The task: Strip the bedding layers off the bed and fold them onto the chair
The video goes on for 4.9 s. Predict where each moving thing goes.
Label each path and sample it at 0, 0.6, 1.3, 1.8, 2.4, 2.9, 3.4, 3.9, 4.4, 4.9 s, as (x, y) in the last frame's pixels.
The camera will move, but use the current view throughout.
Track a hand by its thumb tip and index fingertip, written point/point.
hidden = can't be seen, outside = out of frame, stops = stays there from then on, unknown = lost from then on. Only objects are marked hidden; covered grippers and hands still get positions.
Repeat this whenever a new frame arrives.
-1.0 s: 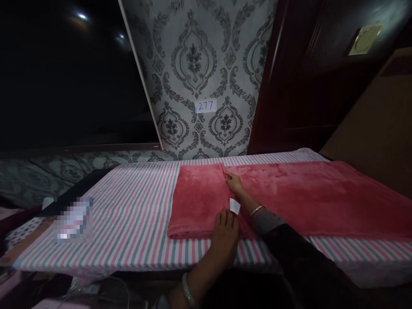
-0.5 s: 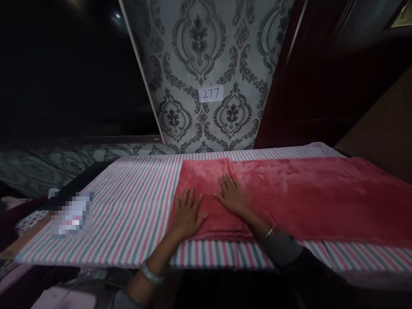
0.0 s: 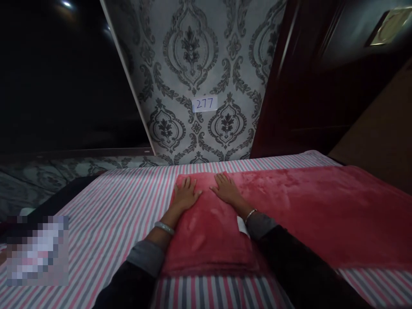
coral pink fleece blanket: (286, 215) (286, 215) (284, 215) (267, 215) (227, 212) (234, 211) (252, 200) (252, 200) hidden hidden
left hand: (200, 188)/(194, 178) (200, 189)/(195, 179) (176, 187)/(172, 184) (164, 163)/(162, 165) (182, 200)/(183, 188) (186, 199)/(186, 187) unknown
right hand: (210, 185)/(213, 175) (211, 186)/(216, 176) (212, 190)/(214, 180) (227, 199)/(225, 183) (319, 206)/(318, 196) (401, 218)/(405, 218) (347, 187)/(347, 176) (319, 172)/(318, 166) unknown

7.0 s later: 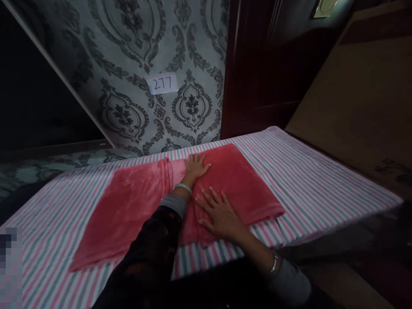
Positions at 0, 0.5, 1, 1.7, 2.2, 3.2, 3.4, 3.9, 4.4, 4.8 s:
coral pink fleece blanket: (189, 202) (187, 200) (186, 199) (184, 198) (185, 198) (181, 200) (180, 195) (176, 204) (145, 209) (138, 214)
left hand: (211, 164)/(204, 156) (203, 165)/(200, 159) (198, 222)/(198, 211) (209, 242)/(211, 229) (197, 219)/(200, 219) (207, 225)/(208, 207) (206, 229)/(208, 211) (210, 240)/(210, 228) (99, 214)/(116, 207) (100, 212)/(106, 192)
right hand: (197, 223)/(194, 200) (211, 217)/(203, 205) (227, 230)/(220, 221) (218, 218)/(215, 213) (212, 228)/(203, 223) (241, 206)/(239, 193) (259, 195)/(258, 186) (248, 181)/(250, 182) (98, 223)/(88, 214) (135, 209)/(134, 201)

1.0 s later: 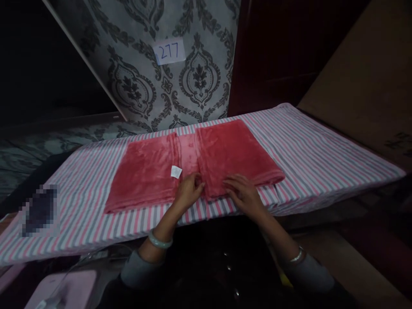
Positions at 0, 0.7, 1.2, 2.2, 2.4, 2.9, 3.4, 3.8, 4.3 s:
coral pink fleece blanket: (192, 165) (190, 164) (191, 165) (188, 167) (187, 162) (184, 167) (157, 173) (151, 176) (155, 172)
left hand: (202, 184)/(202, 176) (212, 199)/(213, 190) (201, 183)/(204, 183) (210, 188)/(211, 175) (210, 190)/(212, 177) (212, 196)/(213, 188) (119, 173)/(133, 169) (120, 171)/(122, 157) (119, 172)/(114, 167)
right hand: (228, 189)/(222, 183) (220, 180)/(217, 178) (214, 188)/(207, 184) (242, 174)/(241, 163) (260, 164)/(259, 157) (250, 149)/(251, 150) (120, 178)/(111, 171) (149, 170)/(147, 164) (184, 167)/(188, 163)

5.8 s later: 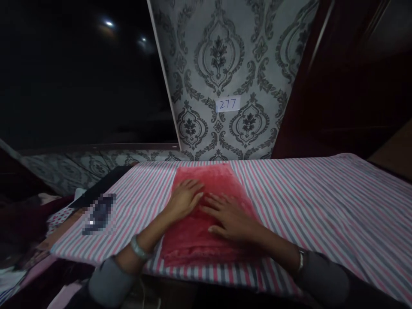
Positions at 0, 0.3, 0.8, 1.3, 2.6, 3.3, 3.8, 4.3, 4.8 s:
coral pink fleece blanket: (207, 210) (207, 210) (207, 210) (207, 210) (214, 217) (242, 231) (240, 227) (251, 208) (252, 220)
left hand: (201, 194)/(204, 187) (204, 188)/(205, 177) (200, 183)/(200, 174) (195, 183)/(189, 175) (186, 219)/(176, 201) (210, 252)/(191, 222) (182, 193)/(186, 196) (193, 209)/(185, 198) (203, 222)/(198, 212)
right hand: (207, 233)/(199, 209) (195, 250)/(184, 227) (199, 210)/(192, 197) (212, 180)/(214, 171) (238, 213)/(239, 197) (293, 200)/(288, 197) (286, 222)/(284, 215) (288, 178)/(285, 169) (284, 198)/(286, 188)

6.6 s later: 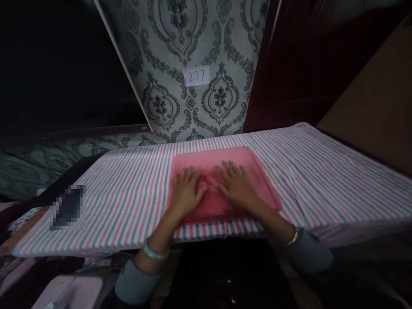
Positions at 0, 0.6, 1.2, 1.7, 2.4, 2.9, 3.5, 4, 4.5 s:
coral pink fleece blanket: (219, 182) (219, 182) (219, 182) (219, 182) (219, 182) (219, 182) (219, 184) (225, 147) (213, 183)
left hand: (200, 185)/(196, 170) (208, 195)/(205, 180) (205, 219)/(202, 196) (193, 206)/(197, 194) (207, 160)/(205, 155) (186, 156)/(184, 157) (184, 167)/(182, 168) (180, 144)/(176, 136) unknown
right hand: (218, 182)/(218, 167) (246, 189)/(246, 175) (219, 214)/(214, 194) (251, 199)/(243, 186) (218, 158)/(215, 155) (233, 150)/(233, 151) (247, 159)/(247, 163) (264, 132)/(266, 127) (225, 214)/(215, 206)

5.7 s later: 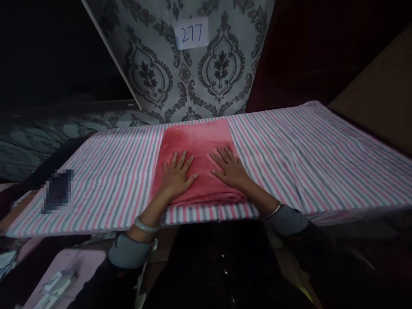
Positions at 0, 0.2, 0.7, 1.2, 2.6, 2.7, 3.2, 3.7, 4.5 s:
left hand: (197, 175)/(193, 158) (197, 174)/(193, 157) (218, 193)/(218, 184) (224, 188)/(226, 186) (158, 206)/(158, 184) (155, 208)/(160, 185) (155, 207)/(159, 194) (153, 205)/(154, 195) (162, 199)/(162, 196)
right hand: (210, 172)/(210, 155) (210, 170)/(210, 154) (246, 190)/(241, 180) (237, 192)/(237, 180) (244, 192)/(237, 173) (245, 192)/(237, 173) (244, 194)/(236, 184) (244, 195)/(235, 186) (235, 183)/(234, 171)

